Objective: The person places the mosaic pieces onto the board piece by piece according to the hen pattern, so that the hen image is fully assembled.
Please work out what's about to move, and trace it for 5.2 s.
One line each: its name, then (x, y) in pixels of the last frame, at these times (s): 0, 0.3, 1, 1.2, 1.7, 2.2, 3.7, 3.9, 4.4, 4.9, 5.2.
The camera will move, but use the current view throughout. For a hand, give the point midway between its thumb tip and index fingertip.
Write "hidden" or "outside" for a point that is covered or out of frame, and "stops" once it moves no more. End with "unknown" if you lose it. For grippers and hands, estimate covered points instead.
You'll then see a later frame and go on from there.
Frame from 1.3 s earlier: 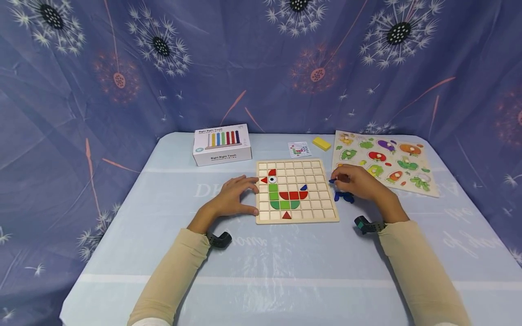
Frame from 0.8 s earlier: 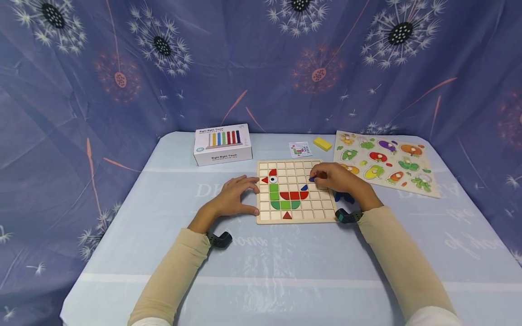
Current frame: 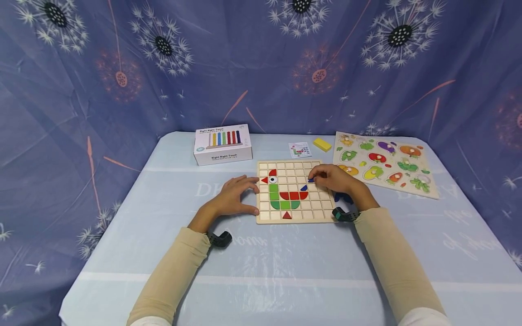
blue semicircle mosaic piece: (349, 194) (349, 194) (349, 194) (349, 194) (348, 194) (348, 195) (313, 187) stops
right hand: (314, 179) (314, 178) (355, 194) (355, 197) (354, 197) (354, 197) (315, 188) (314, 186) (314, 187) (315, 185) (325, 186)

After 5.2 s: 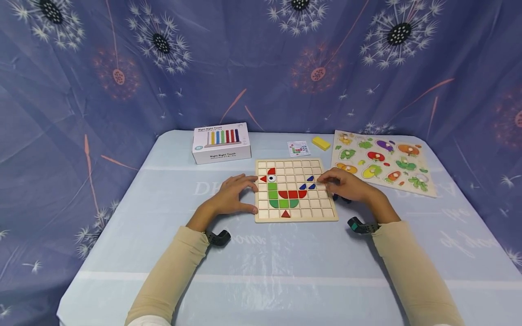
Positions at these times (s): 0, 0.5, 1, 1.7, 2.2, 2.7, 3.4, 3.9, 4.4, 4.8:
blue semicircle mosaic piece: hidden (340, 194) (341, 195) (331, 192) (314, 194) stops
blue semicircle mosaic piece: (349, 199) (349, 199) (349, 199) (349, 199) (349, 199) (349, 199) (349, 199) (352, 196) (351, 197) (343, 189)
right hand: (324, 185) (343, 197) (344, 197) (334, 195) (317, 197) (316, 197) (348, 200) (356, 197) (357, 200) (349, 194)

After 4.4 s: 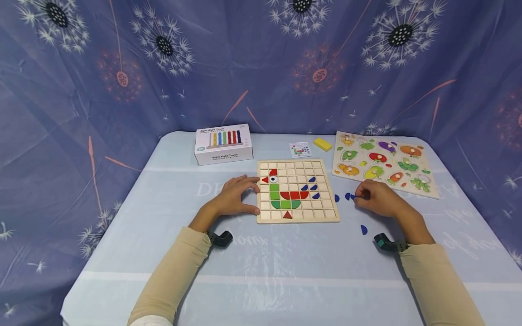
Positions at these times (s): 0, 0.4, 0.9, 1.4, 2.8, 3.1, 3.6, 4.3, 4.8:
blue semicircle mosaic piece: (353, 197) (345, 190) (322, 180) stops
blue semicircle mosaic piece: (347, 197) (347, 197) (347, 197) hidden (351, 195) (350, 195) (334, 189) (323, 188) (323, 187)
right hand: (359, 201) (351, 194) (327, 182) (326, 182) (353, 199) (352, 199) (338, 193) (325, 189) (332, 190)

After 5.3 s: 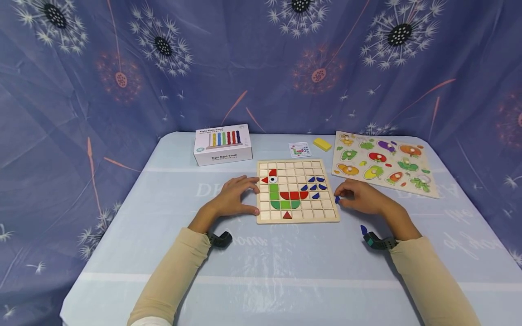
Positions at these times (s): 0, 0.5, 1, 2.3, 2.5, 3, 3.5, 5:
blue semicircle mosaic piece: (338, 199) (338, 200) (336, 197) (325, 195) stops
blue semicircle mosaic piece: (364, 230) (364, 230) (364, 230) (364, 230) (364, 230) (364, 230) (364, 228) (334, 202)
right hand: (340, 200) (342, 204) (341, 201) (328, 198) (329, 199) (342, 208) (365, 232) (339, 208)

